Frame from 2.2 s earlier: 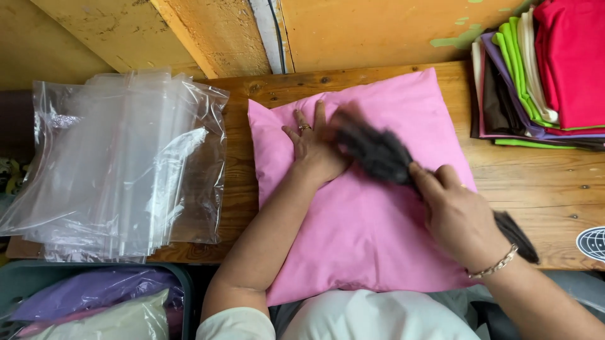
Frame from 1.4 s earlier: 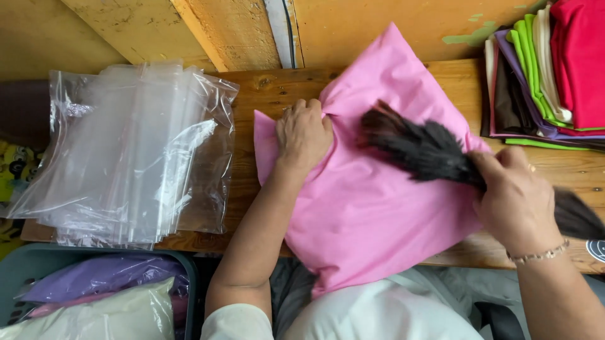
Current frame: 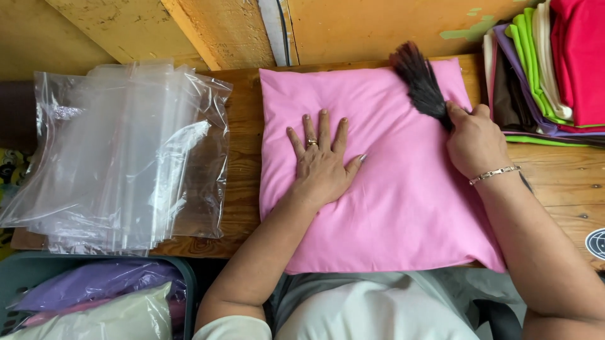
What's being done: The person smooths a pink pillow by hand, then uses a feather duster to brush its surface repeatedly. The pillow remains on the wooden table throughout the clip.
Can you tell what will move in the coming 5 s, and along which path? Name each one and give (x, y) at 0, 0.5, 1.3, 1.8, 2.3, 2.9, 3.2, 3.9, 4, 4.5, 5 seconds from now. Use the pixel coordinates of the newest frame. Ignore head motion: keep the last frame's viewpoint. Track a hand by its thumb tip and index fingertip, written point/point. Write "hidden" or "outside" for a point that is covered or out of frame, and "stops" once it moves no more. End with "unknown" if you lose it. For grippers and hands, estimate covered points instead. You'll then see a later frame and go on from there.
pink pillow: (372, 170) (374, 171) (371, 171) (372, 171) (370, 168) (368, 166) (360, 168) (384, 183) (389, 176) (385, 174) (383, 172)
left hand: (362, 155)/(343, 118) (360, 158)/(341, 120) (358, 156)/(341, 119) (359, 156)/(341, 118) (354, 156)/(336, 118) (328, 139)/(322, 142) (322, 133)/(318, 137) (348, 131)/(332, 110) (355, 143)/(319, 99) (363, 146)/(334, 113) (361, 159)/(352, 128)
right hand: (463, 127)/(448, 102) (465, 126)/(457, 106) (442, 139)/(451, 120) (462, 155)/(468, 145) (493, 165)/(502, 168) (477, 180)/(503, 187) (446, 205)/(460, 200) (387, 145)/(380, 116) (390, 170)/(376, 141) (448, 150)/(441, 113) (428, 144)/(423, 133)

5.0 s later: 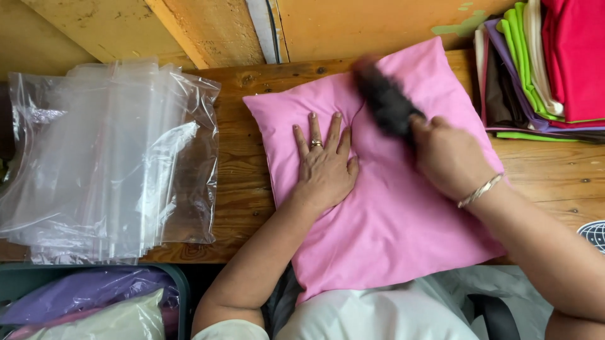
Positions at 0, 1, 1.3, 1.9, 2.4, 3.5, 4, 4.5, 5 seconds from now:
pink pillow: (378, 172) (382, 174) (391, 174) (378, 175) (386, 160) (377, 161) (351, 178) (343, 174) (342, 173)
left hand: (355, 159)/(347, 127) (350, 153)/(335, 131) (339, 165)/(325, 136) (331, 145)/(323, 148) (351, 180)/(338, 191) (321, 173)/(330, 170) (370, 172)/(345, 115) (375, 177)/(357, 123) (376, 179)/(366, 130)
right hand: (423, 143)/(418, 133) (460, 126)/(459, 112) (407, 198)/(393, 172) (479, 195)/(487, 187) (419, 72)/(418, 68) (464, 142)/(453, 115) (425, 193)/(412, 154) (450, 117)/(446, 97) (440, 126)/(437, 108)

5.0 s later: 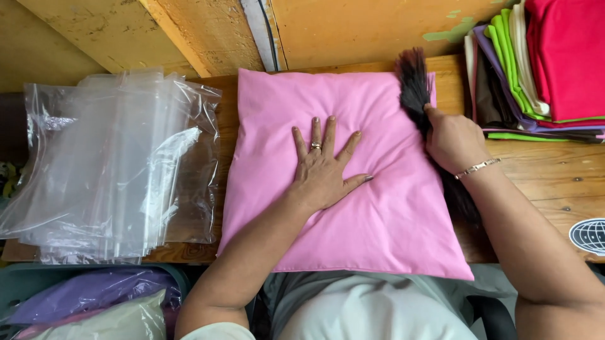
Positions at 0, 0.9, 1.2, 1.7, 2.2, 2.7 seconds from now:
left hand: (369, 178)/(358, 132) (369, 176)/(354, 136) (370, 179)/(356, 132) (370, 174)/(354, 131) (331, 150)/(318, 125) (342, 157)/(329, 131)
right hand: (431, 127)/(428, 110) (405, 174)/(389, 153) (445, 135)/(447, 112) (419, 125)/(415, 106) (399, 127)/(391, 111) (403, 185)/(392, 164)

